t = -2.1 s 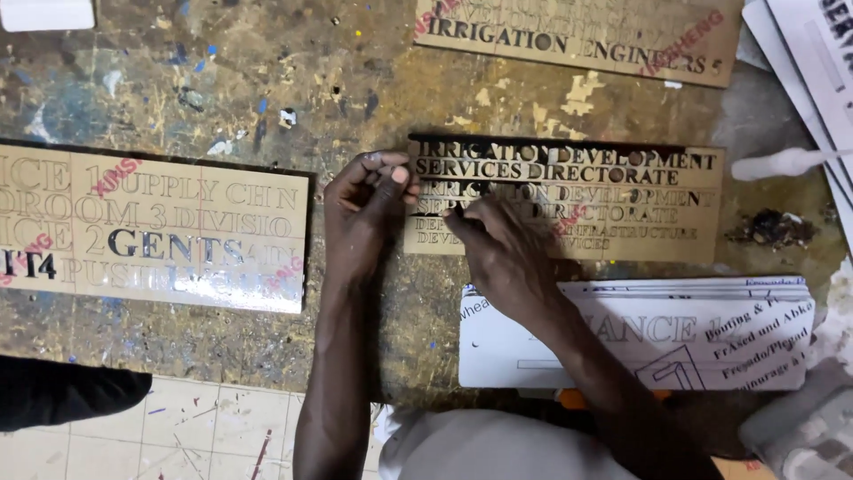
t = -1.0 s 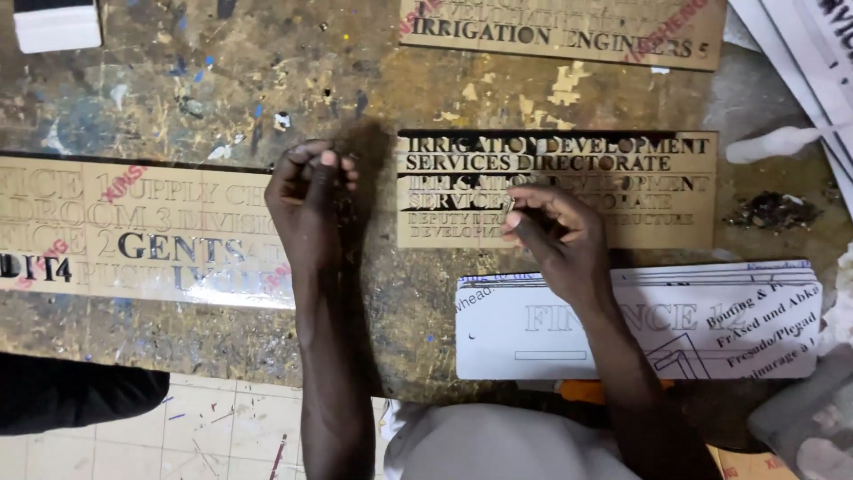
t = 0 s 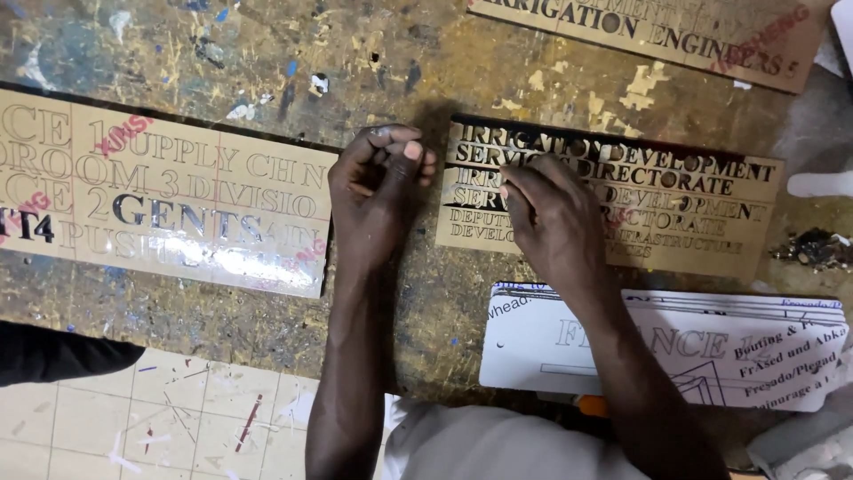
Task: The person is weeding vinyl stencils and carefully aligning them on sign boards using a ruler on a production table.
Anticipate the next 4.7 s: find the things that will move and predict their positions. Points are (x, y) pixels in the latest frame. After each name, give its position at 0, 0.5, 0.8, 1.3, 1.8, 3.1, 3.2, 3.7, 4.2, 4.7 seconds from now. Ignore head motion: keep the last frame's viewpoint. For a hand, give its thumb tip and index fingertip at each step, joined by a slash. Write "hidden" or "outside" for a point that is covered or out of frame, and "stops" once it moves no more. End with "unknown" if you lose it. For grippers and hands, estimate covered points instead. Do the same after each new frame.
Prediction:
left hand: (414, 140)/(417, 132) (426, 144)/(429, 135) (449, 156)/(453, 152) (481, 255)/(478, 207) (486, 253)/(479, 183) (497, 255)/(498, 189) (499, 254)/(500, 190) (570, 266)/(571, 214) (573, 274)/(560, 231) (570, 264)/(585, 213)
right hand: (512, 187)/(503, 173) (518, 190)/(505, 173) (562, 199)/(544, 177) (605, 290)/(590, 270) (624, 306)/(608, 290) (653, 265)/(643, 216) (648, 263)/(643, 212) (618, 267)/(609, 227) (658, 258)/(654, 220) (761, 271)/(778, 229)

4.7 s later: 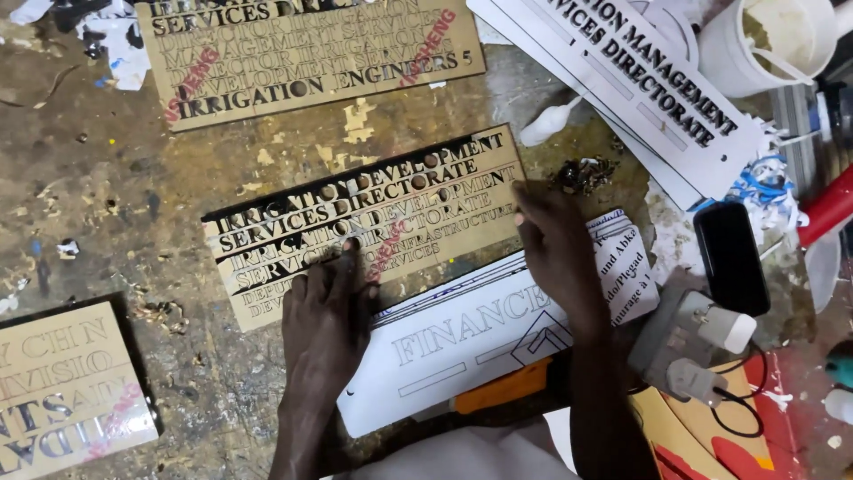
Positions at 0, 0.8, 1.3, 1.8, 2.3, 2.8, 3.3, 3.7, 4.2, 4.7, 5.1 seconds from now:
brown 'Irrigation Development' lettered sheet: (371, 227) (371, 227) (381, 221) (377, 213) (372, 196) (364, 178) (362, 170) (357, 167) (359, 173) (363, 183) (363, 183)
left hand: (366, 288)/(352, 241) (373, 291)/(353, 244) (312, 308)/(259, 266) (312, 294)/(247, 247) (307, 278)/(231, 231) (302, 261)/(227, 217) (294, 245)/(224, 200) (303, 248)/(226, 200) (288, 277)/(215, 232) (436, 406)/(419, 316) (432, 417)/(426, 324)
right hand: (523, 218)/(514, 180) (477, 249)/(461, 223) (440, 256)/(436, 218) (428, 255)/(424, 208) (425, 240)/(420, 191) (415, 219)/(407, 170) (416, 211)/(410, 163) (419, 206)/(411, 158) (439, 214)/(435, 168) (495, 369)/(479, 300) (522, 373)/(535, 317)

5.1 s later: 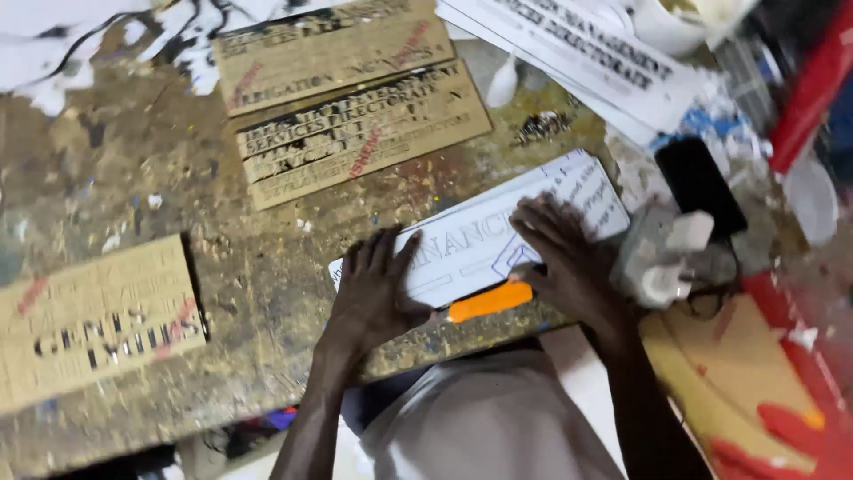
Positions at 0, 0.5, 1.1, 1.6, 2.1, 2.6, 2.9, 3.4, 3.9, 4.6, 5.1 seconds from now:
orange utility knife: (486, 303) (494, 307) (585, 169) (586, 126) (596, 132) stops
white 'FINANCE 12' sign plate stack: (480, 240) (478, 235) (482, 236) (482, 238) (467, 236) (463, 246) (465, 241) (469, 236) (478, 277) (474, 303) (475, 288)
left hand: (430, 319)/(418, 235) (425, 316)/(417, 237) (467, 298)/(464, 216) (464, 299)/(464, 220) (446, 302)/(443, 215) (396, 306)/(358, 244) (396, 292)/(352, 247) (383, 275)/(348, 236) (350, 297)/(343, 291) (338, 290)/(350, 277) (371, 295)/(375, 274)
right hand: (507, 277)/(510, 221) (507, 318)/(499, 289) (593, 162)/(569, 169) (580, 145)/(603, 102) (491, 274)/(480, 215) (499, 269)/(477, 202) (492, 263)/(479, 203) (488, 266)/(471, 195) (498, 272)/(478, 232) (499, 285)/(509, 270) (497, 278)/(498, 256)

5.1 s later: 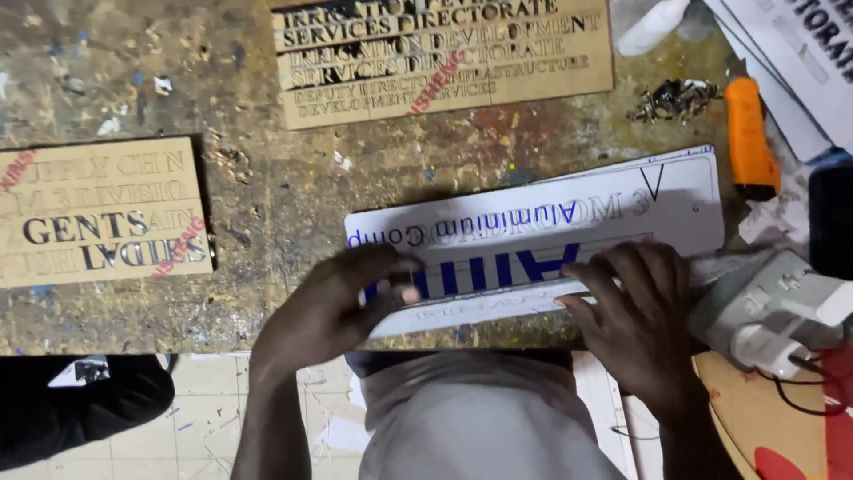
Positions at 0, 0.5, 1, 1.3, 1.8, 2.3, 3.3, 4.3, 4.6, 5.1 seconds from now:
white 'FINANCE 12' sign plate stack: (533, 304) (542, 300) (544, 298) (546, 294) (536, 297) (551, 257) (537, 263) (548, 321) (550, 319) (544, 309)
white 'BOARDROOM 3' sign plate with blue print: (533, 233) (533, 233) (553, 236) (576, 247) (521, 85) (588, 100) (512, 173) (541, 259) (544, 247) (559, 233)
left hand: (414, 300)/(423, 267) (427, 237)/(434, 209) (446, 238)/(452, 200) (467, 258)/(449, 261) (344, 152)/(340, 163) (369, 155)/(361, 170) (353, 194)/(362, 208) (454, 274)/(470, 203) (444, 305)/(458, 224) (475, 294)/(498, 205)
right hand: (559, 295)/(572, 274) (558, 303)/(572, 288) (555, 295)/(565, 283) (551, 289)/(559, 272) (556, 289)/(553, 269) (557, 231)/(537, 206) (535, 302)/(530, 223) (553, 320)/(564, 300) (552, 316)/(563, 305) (548, 310)/(555, 278)

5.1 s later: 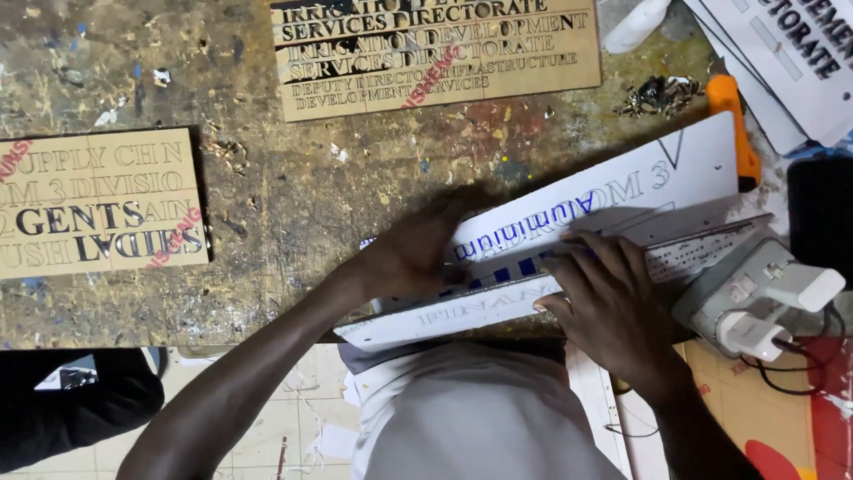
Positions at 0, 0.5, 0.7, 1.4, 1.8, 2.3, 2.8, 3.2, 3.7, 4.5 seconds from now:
white 'FINANCE 12' sign plate stack: (538, 299) (541, 289) (542, 301) (527, 272) (529, 257) (524, 253) (564, 196) (544, 212) (544, 212) hidden
white 'BOARDROOM 3' sign plate with blue print: (552, 216) (564, 225) (571, 150) (498, 104) (503, 108) (501, 112) (494, 126) (482, 170) (488, 175) (466, 187)
left hand: (471, 284)/(493, 198) (464, 249)/(492, 219) (431, 210)/(450, 203) (364, 154)/(371, 121) (372, 164)/(366, 166) (372, 169)/(373, 158) (368, 161)/(372, 126) (384, 167)/(401, 142) (401, 178)/(410, 158) (271, 130)/(265, 128)
right hand: (542, 300)/(549, 268) (540, 299)/(547, 261) (544, 291)/(559, 276) (537, 258)/(504, 221) (526, 308)/(508, 209) (528, 291)/(498, 210) (446, 234)/(443, 192) (639, 206)/(658, 160) (650, 171)/(702, 157) (637, 162)/(667, 136)

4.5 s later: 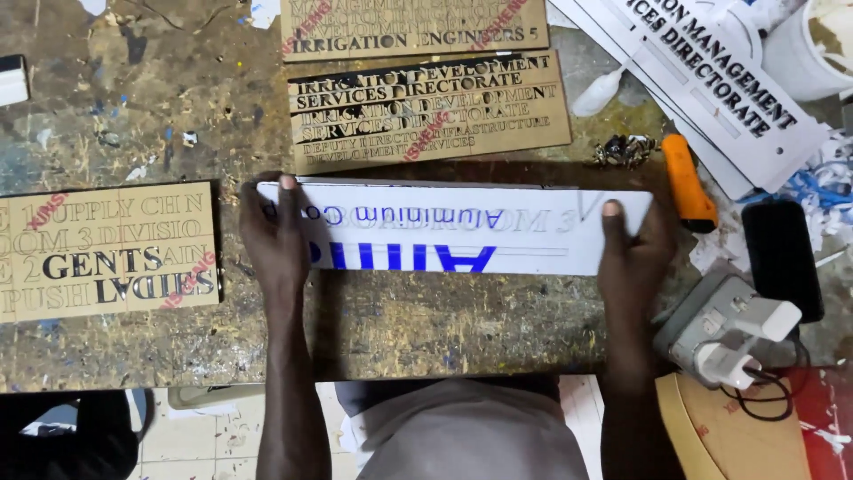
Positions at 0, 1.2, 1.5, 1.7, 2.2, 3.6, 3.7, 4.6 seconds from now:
white 'BOARDROOM 3' sign plate with blue print: (456, 229) (453, 246) (473, 251) (492, 243) (481, 265) (460, 242) (464, 244) (466, 247)
left hand: (285, 182)/(279, 180) (304, 212)/(285, 206) (262, 227)/(277, 237) (281, 234)/(293, 243) (299, 288)/(305, 261) (322, 222)/(304, 199) (338, 223)/(312, 198) (365, 253)/(334, 190)
right hand: (604, 206)/(628, 184) (605, 209)/(635, 191) (670, 219)/(676, 192) (685, 221)/(672, 212) (683, 262)/(647, 239) (630, 190)/(626, 186) (616, 192)/(615, 181) (551, 221)/(560, 201)

